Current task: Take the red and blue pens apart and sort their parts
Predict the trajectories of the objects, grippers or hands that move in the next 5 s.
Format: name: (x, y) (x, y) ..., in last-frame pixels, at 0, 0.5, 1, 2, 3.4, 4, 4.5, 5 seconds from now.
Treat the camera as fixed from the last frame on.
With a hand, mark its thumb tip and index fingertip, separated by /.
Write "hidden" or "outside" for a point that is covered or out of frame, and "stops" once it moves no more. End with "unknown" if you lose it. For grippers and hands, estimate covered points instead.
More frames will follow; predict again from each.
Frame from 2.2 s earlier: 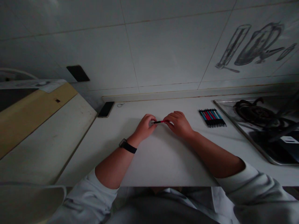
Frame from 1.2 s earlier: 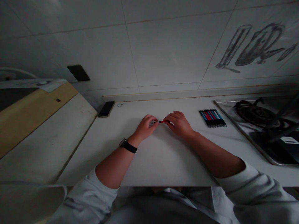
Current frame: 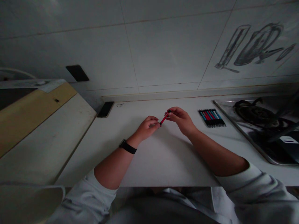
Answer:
red pen: (164, 119) (178, 114) (182, 111) (208, 107) hidden hidden hidden hidden
right hand: (168, 114)/(169, 112) (181, 105)/(183, 102) (185, 102)/(187, 98) (206, 98)/(210, 94) (196, 111)/(198, 109) (207, 101)/(204, 98) (199, 112)/(197, 109) (199, 108)/(197, 106)

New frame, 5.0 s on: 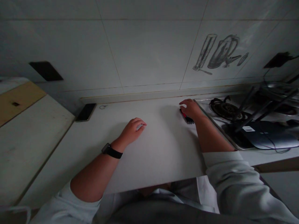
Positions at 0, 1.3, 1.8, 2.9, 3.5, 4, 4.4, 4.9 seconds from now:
left hand: (144, 126)/(146, 126) (142, 124)/(145, 122) (141, 123)/(144, 121) (142, 125)/(145, 123) (143, 128)/(143, 122) (149, 140)/(154, 131) (164, 167)/(173, 159) (161, 155)/(166, 157)
right hand: (182, 107)/(180, 104) (152, 132)/(148, 128) (152, 131)/(148, 127) (152, 131)/(148, 127) (152, 131)/(148, 127) (158, 120)/(154, 119) (155, 123)/(152, 120) (153, 126)/(151, 122)

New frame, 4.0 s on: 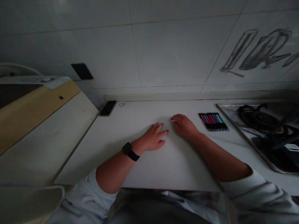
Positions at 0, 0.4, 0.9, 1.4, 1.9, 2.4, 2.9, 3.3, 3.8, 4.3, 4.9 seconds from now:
bunch of red and blue pens: (214, 121) (214, 121) (214, 121) (214, 121) (210, 121) (206, 122) (176, 124) (167, 132) (166, 135) (164, 137) (165, 140)
left hand: (164, 141)/(169, 133) (179, 172)/(189, 166) (176, 160)/(182, 163) (169, 139)/(174, 139) (171, 143)/(176, 141) (171, 143)/(175, 142) (166, 128)/(163, 117) (170, 133)/(171, 125) (172, 139)/(172, 134) (166, 126)/(161, 119) (163, 123)/(163, 125)
right hand: (175, 123)/(170, 120) (171, 125)/(168, 122) (169, 128)/(167, 124) (210, 102)/(207, 98) (201, 120)/(215, 116) (201, 124)/(204, 122) (169, 125)/(168, 123) (161, 139)/(158, 134) (159, 144)/(156, 138) (160, 137)/(158, 138) (159, 139)/(159, 138)

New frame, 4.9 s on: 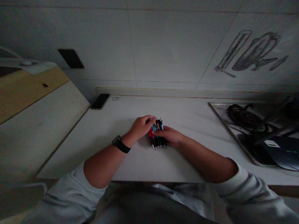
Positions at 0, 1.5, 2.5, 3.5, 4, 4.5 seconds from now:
bunch of red and blue pens: (157, 134) (157, 143) (157, 142) (158, 148) (157, 145) (157, 145)
blue pen (barrel): hidden (165, 140) (170, 138) (168, 111) (156, 120) (153, 116)
left hand: (156, 118)/(157, 120) (164, 126)/(159, 127) (163, 127)/(159, 128) (166, 136)/(165, 134) (155, 123)/(155, 115) (150, 118)/(150, 115)
right hand: (151, 133)/(151, 132) (162, 140)/(166, 142) (166, 138)/(169, 140) (168, 117)/(166, 113) (162, 122)/(159, 121) (164, 119)/(161, 119)

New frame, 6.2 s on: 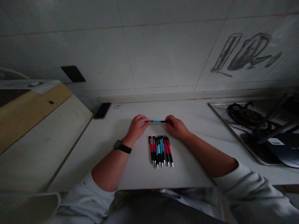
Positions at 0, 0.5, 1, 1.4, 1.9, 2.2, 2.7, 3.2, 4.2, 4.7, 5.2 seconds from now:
blue pen (barrel): (156, 121) (155, 122) (155, 122) (156, 123) (155, 123) (150, 120) (150, 123) (135, 118) (118, 138) (113, 138) (110, 139)
thin white ink refill: hidden hidden hidden hidden hidden (163, 121) (164, 123) (164, 122) (164, 123) (164, 123) (168, 114)
left hand: (150, 122)/(150, 121) (150, 122)/(151, 121) (150, 122)/(151, 121) (151, 123)/(152, 122) (151, 123)/(153, 121) (146, 120)/(145, 117) (149, 122)/(148, 121) (134, 111)/(133, 108) (124, 133)/(121, 133) (118, 132)/(117, 131) (120, 129)/(117, 127)
right hand: (166, 124)/(165, 122) (166, 123)/(165, 123) (165, 124)/(163, 123) (164, 125)/(161, 124) (166, 125)/(164, 125) (170, 123)/(168, 123) (170, 124)/(168, 124) (169, 124)/(168, 124) (170, 124)/(168, 124) (170, 124)/(169, 123) (169, 117)/(169, 118)

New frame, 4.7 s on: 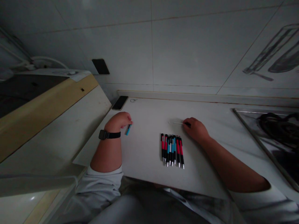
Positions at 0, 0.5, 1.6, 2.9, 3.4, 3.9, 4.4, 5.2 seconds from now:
black pen grip section: (188, 124) (186, 122) (166, 124) (163, 122) (162, 119) (163, 118) (162, 118) (160, 116)
thin white ink refill: (178, 123) (184, 114) (186, 118) hidden hidden hidden hidden (188, 119)
small pen spring: hidden hidden hidden hidden hidden (169, 118) (173, 117) (179, 115)
left hand: (132, 125)/(131, 123) (134, 122)/(132, 120) (169, 125)/(170, 124) (166, 123)/(166, 121) (167, 121)/(165, 119) (167, 120)/(165, 118) (166, 119)/(164, 117) (164, 117)/(163, 115)
right hand: (185, 125)/(183, 124) (185, 118)/(185, 119) (182, 118)/(184, 119) (188, 118)/(188, 113) (179, 118)/(177, 116) (169, 118)/(169, 119) (176, 116)/(176, 117) (188, 109)/(186, 110)

